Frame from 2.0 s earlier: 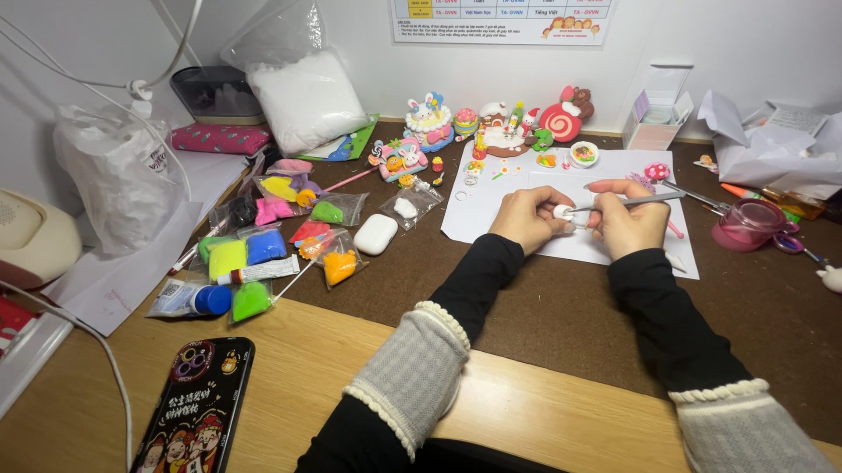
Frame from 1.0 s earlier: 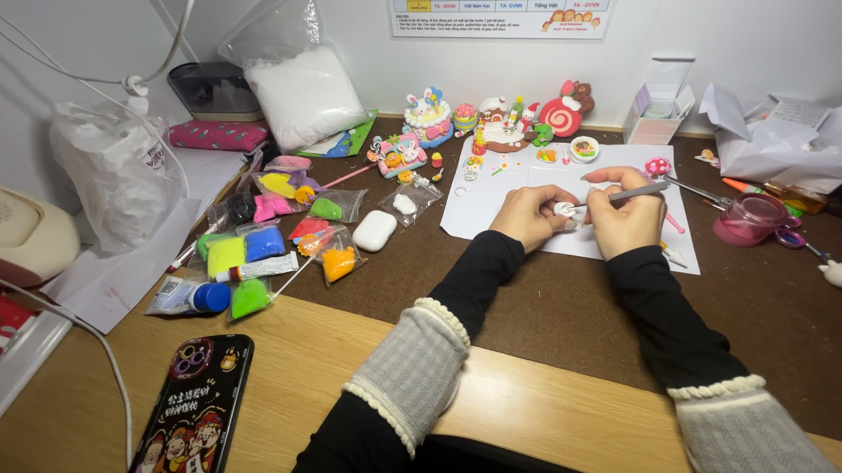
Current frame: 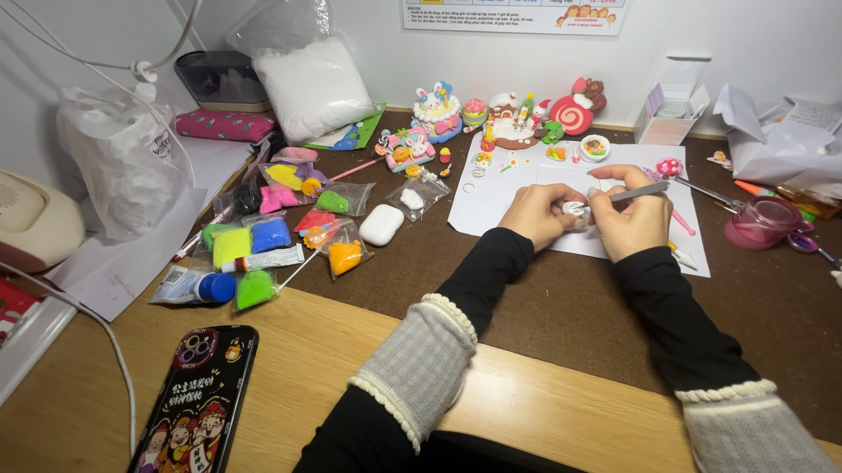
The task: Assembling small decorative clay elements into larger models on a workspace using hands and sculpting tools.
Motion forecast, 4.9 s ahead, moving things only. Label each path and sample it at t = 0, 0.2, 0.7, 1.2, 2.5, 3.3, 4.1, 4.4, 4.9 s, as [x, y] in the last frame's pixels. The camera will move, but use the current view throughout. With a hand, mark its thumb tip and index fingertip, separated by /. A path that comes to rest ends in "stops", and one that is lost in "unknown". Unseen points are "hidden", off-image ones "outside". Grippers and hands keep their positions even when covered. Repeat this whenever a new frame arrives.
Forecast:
small white clay piece: [574, 209] [572, 208] [571, 208] [571, 210] [565, 198] [576, 191] [560, 188] [559, 186] [563, 195]
metal tweezers: [630, 193] [635, 192] [638, 191] [672, 183] [612, 208] [610, 210] [610, 194] [610, 197] [602, 240]
left hand: [576, 222]/[579, 203] [575, 221]/[578, 203] [574, 222]/[577, 204] [581, 224]/[579, 206] [556, 184]/[557, 182] [576, 176]/[576, 179] [563, 173]/[555, 179] [566, 182]/[561, 186] [569, 198]/[568, 182]
right hand: [596, 195]/[591, 180] [604, 193]/[599, 177] [608, 193]/[604, 176] [637, 177]/[639, 166] [574, 217]/[578, 189] [576, 205]/[584, 190] [604, 250]/[599, 206] [605, 252]/[594, 204] [600, 242]/[597, 200]

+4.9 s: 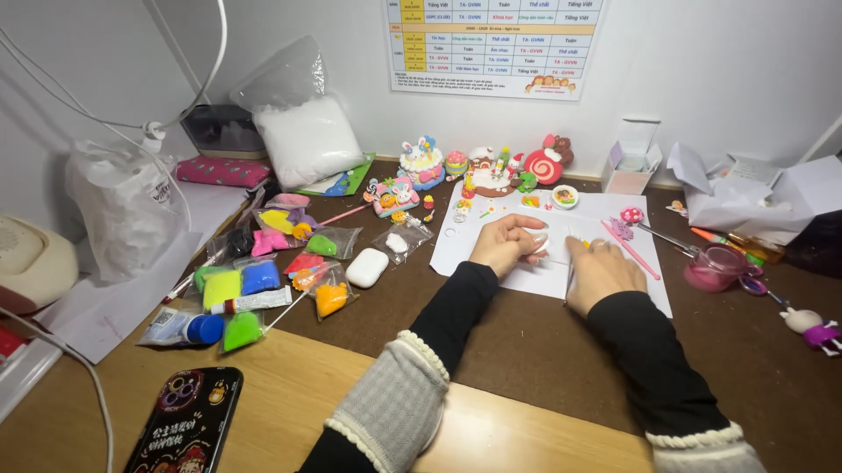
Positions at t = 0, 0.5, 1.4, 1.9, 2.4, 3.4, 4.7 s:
small white clay piece: [539, 240] [549, 250] [566, 234] [560, 239] hidden hidden hidden
left hand: [545, 243]/[543, 228] [554, 236]/[545, 236] [566, 236]/[564, 224] [557, 231]/[552, 216] [595, 254]/[608, 235] [509, 261]/[496, 200] [520, 260]/[510, 208]
right hand: [575, 285]/[571, 244] [559, 255]/[558, 246] [571, 246]/[578, 226] [565, 246]/[563, 228] [577, 224]/[587, 186] [513, 243]/[553, 201] [499, 246]/[522, 207]

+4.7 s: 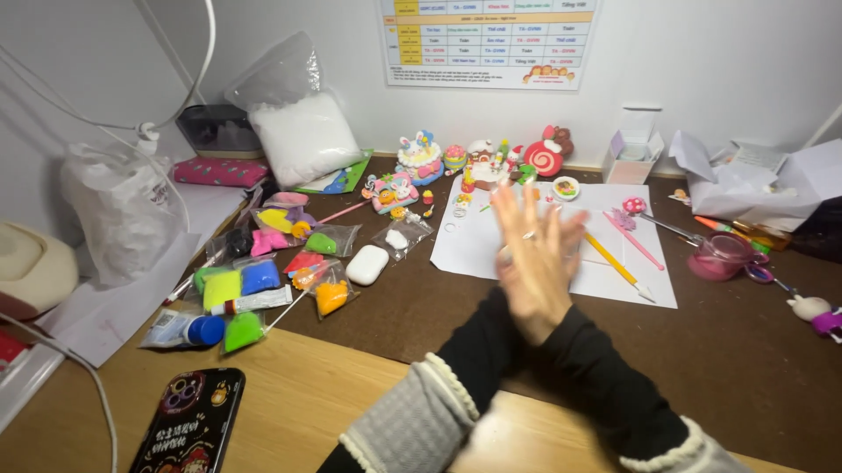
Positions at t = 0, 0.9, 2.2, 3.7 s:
left hand: [509, 248]/[499, 196] [514, 198]/[587, 208] [537, 216]/[577, 211] [526, 198]/[593, 210]
right hand: [489, 235]/[512, 195] [551, 213]/[555, 165] [504, 255]/[510, 190] [550, 219]/[570, 164]

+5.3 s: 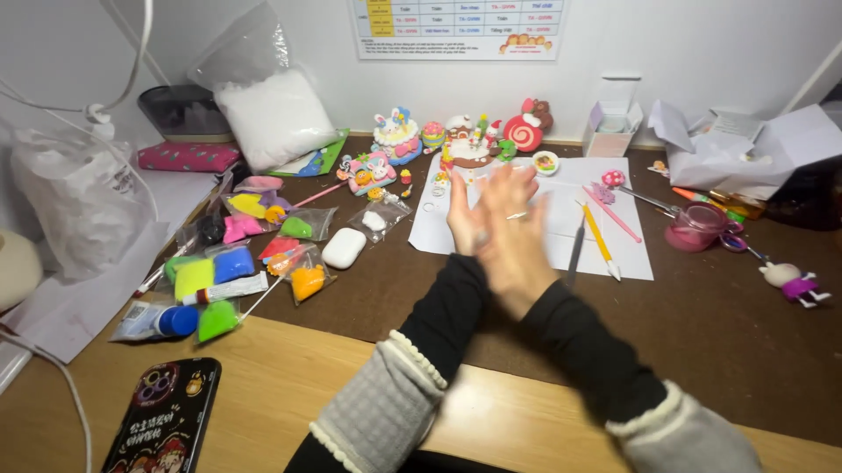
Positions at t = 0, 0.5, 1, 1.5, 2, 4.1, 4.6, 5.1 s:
small white clay piece: hidden hidden hidden [534, 230] [524, 217] [533, 205] stops
smartphone in black cartoon case: [164, 419] [164, 419] [164, 419] [164, 419] [164, 419] hidden hidden [380, 410]
left hand: [464, 182]/[514, 166] [537, 188]/[532, 168] [517, 159]/[574, 173] [488, 190]/[556, 197] [500, 180]/[546, 195] unknown
right hand: [538, 195]/[557, 139] [492, 216]/[510, 161] [517, 215]/[522, 161] [589, 176]/[564, 167] [526, 231]/[527, 207] [525, 212]/[528, 198] stops

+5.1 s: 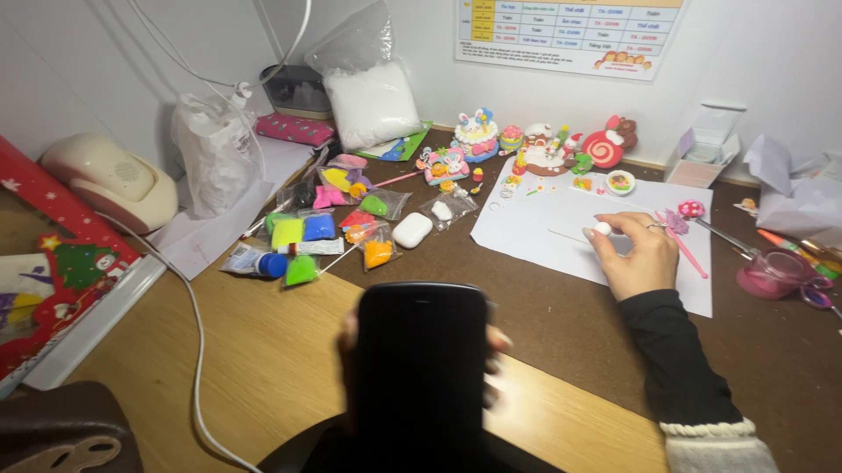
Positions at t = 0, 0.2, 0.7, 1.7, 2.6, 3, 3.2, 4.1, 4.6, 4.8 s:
smartphone in black cartoon case: [421, 381] [322, 367] [273, 320] [257, 345] stops
left hand: [317, 446]/[340, 420] [297, 316]/[329, 301] [302, 321]/[260, 313] [603, 229]/[610, 235] [609, 228]/[611, 244] [601, 227]/[602, 244] [606, 226]/[607, 238] [602, 200]/[607, 231] [615, 215]/[616, 238] [617, 215]/[618, 239]

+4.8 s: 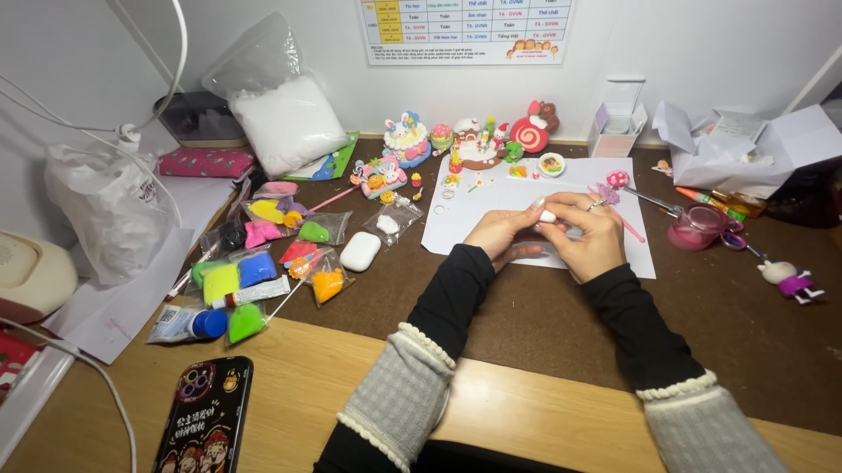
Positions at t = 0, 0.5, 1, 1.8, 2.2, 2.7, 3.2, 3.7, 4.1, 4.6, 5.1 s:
small white clay piece: [547, 215] [547, 216] [548, 216] [535, 230] [543, 224] [538, 217] [544, 217] [544, 216] [545, 218] [544, 213] [552, 213]
left hand: [551, 202]/[556, 223] [550, 204]/[555, 222] [551, 205]/[554, 222] [537, 234]/[536, 243] [545, 218]/[549, 230] [536, 201]/[549, 221] [542, 205]/[555, 223] [544, 203]/[558, 224] [550, 210]/[556, 225] [541, 202]/[558, 221] [555, 205]/[560, 221]
right hand: [537, 222]/[538, 209] [540, 219]/[540, 210] [543, 218]/[542, 207] [526, 249]/[525, 218] [532, 230]/[534, 212] [529, 226]/[536, 207] [535, 224]/[541, 208] [537, 221]/[542, 207] [540, 220]/[544, 210] [537, 224]/[541, 203] [547, 211]/[547, 206]

